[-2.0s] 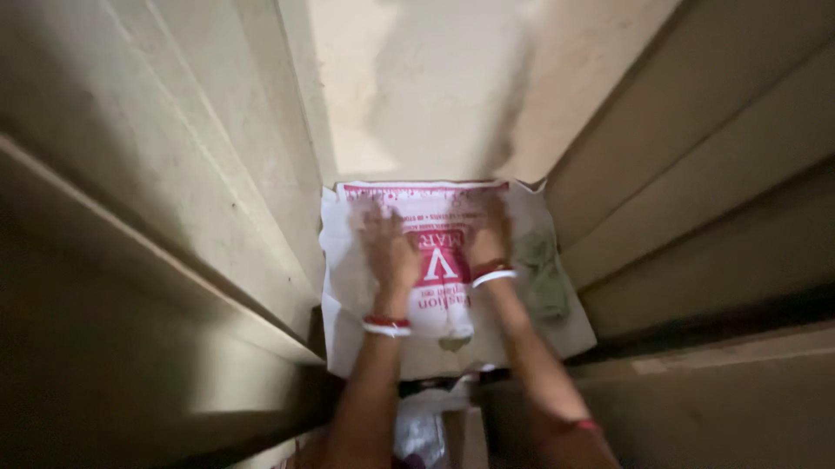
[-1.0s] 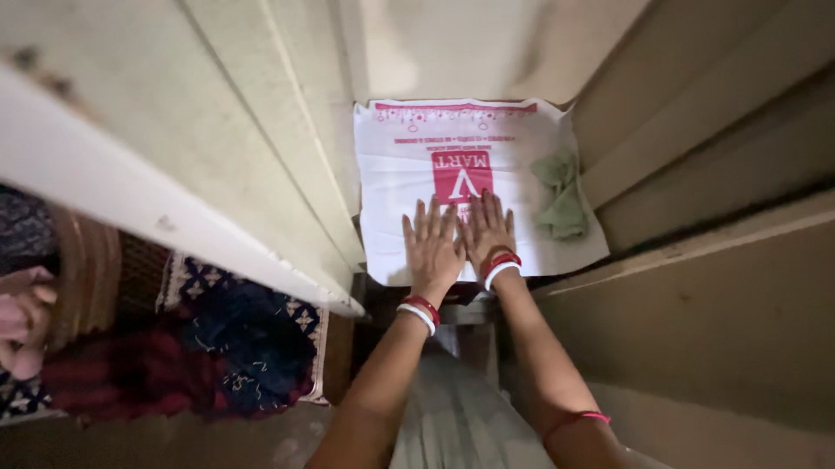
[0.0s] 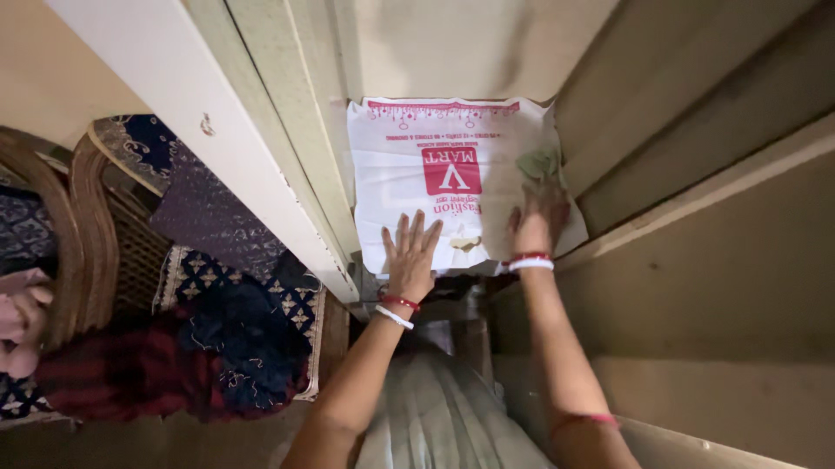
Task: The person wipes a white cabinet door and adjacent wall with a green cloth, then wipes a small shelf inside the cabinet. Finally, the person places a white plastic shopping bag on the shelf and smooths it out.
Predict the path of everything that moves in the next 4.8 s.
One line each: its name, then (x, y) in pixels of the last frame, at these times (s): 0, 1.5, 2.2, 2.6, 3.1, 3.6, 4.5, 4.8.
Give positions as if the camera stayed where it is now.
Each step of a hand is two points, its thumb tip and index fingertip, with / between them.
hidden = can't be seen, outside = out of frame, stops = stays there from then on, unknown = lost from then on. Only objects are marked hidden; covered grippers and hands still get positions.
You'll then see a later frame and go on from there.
white V-Mart shopping bag: (455, 180) (469, 192) (478, 166) (460, 161) (458, 168) (452, 164) (455, 136) (455, 141)
green cloth: (540, 169) (518, 249) (522, 132) (493, 146) (487, 182) (497, 150) (508, 119) (508, 119)
left hand: (430, 272)/(440, 219) (410, 238)/(421, 236) (439, 60)/(440, 102) (473, 129)/(449, 95) (443, 161)/(425, 139) (377, 116)/(380, 116) (465, 184)/(460, 154) (468, 213)/(446, 176)
right hand: (518, 212)/(528, 189) (553, 240)/(543, 227) (575, 49)/(572, 71) (502, 102)/(511, 75) (517, 150)/(529, 137) (529, 82)/(529, 85) (463, 171)/(495, 138) (506, 205)/(532, 185)

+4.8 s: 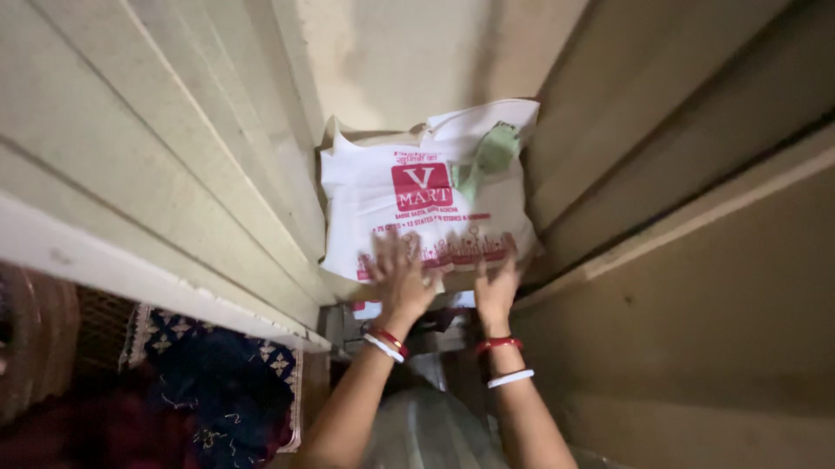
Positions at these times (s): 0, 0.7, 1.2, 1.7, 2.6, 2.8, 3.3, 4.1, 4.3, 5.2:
white V-Mart shopping bag: (425, 199) (429, 214) (425, 216) (423, 219) (422, 221) (438, 213) (439, 200) (410, 215) (416, 214) (427, 206)
left hand: (440, 270)/(417, 234) (416, 304)/(399, 284) (381, 300)/(356, 282) (398, 264)/(363, 249) (360, 259)/(328, 247) (366, 272)/(353, 262) (352, 288)/(343, 281) (406, 233)/(388, 206) (409, 231)/(391, 207) (426, 229)/(410, 201)
right hand: (479, 259)/(504, 239) (484, 281)/(535, 260) (450, 270)/(468, 240) (456, 272)/(470, 240) (327, 148)/(334, 126) (337, 140)/(342, 127) (376, 109)/(374, 100) (439, 194)/(450, 170) (498, 178)/(511, 169) (417, 219)/(430, 192)

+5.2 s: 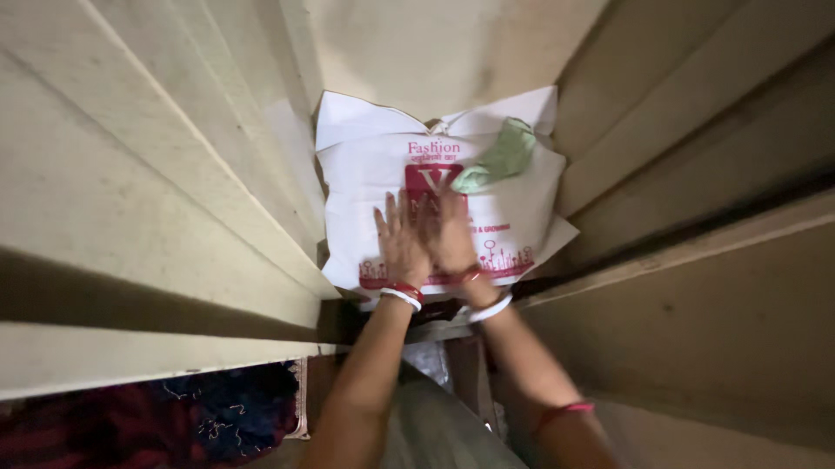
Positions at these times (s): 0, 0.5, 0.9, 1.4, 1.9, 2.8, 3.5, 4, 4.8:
left hand: (437, 226)/(420, 194) (407, 217)/(378, 191) (447, 243)/(429, 212) (451, 252)/(435, 221) (452, 251)/(430, 218) (436, 328)/(438, 275) (393, 302)/(402, 260) (402, 304)/(393, 261) (427, 196)/(418, 176)
right hand: (428, 214)/(442, 185) (504, 225)/(532, 203) (520, 252)/(536, 230) (525, 269)/(526, 241) (479, 244)/(512, 219) (453, 316)/(447, 266) (495, 285)/(494, 237) (498, 272)/(512, 244) (469, 177)/(469, 160)

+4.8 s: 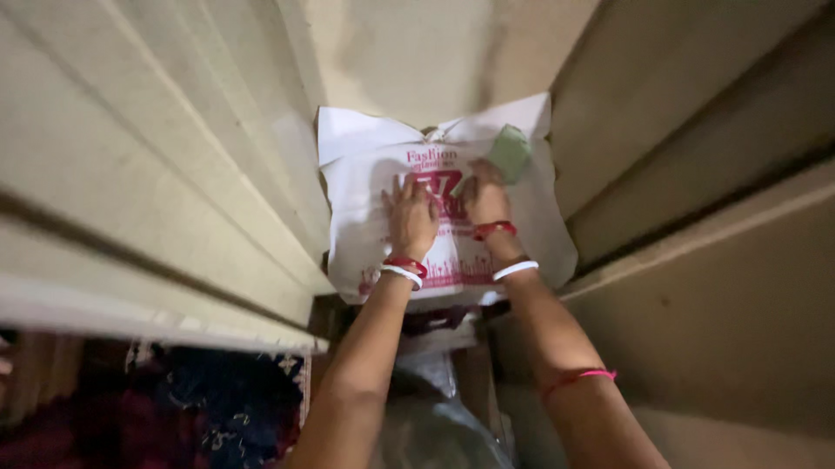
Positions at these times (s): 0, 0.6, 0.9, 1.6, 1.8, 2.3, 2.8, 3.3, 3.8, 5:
white V-Mart shopping bag: (441, 208) (435, 190) (437, 195) (439, 192) (434, 190) (428, 194) (432, 198) stops
left hand: (432, 200)/(422, 180) (392, 110)/(358, 115) (360, 102)/(358, 124) (432, 156)/(418, 125) (426, 157)/(410, 132) (378, 149)/(349, 128) (432, 220)/(413, 195) (384, 219)/(359, 197) (410, 250)/(375, 222) (415, 250)/(378, 217)
right hand: (472, 181)/(472, 165) (489, 113)/(498, 119) (505, 101)/(493, 112) (452, 143)/(446, 128) (430, 156)/(435, 129) (486, 140)/(504, 127) (457, 213)/(474, 186) (477, 202)/(507, 178) (477, 206)/(503, 182) (423, 255)/(452, 222)

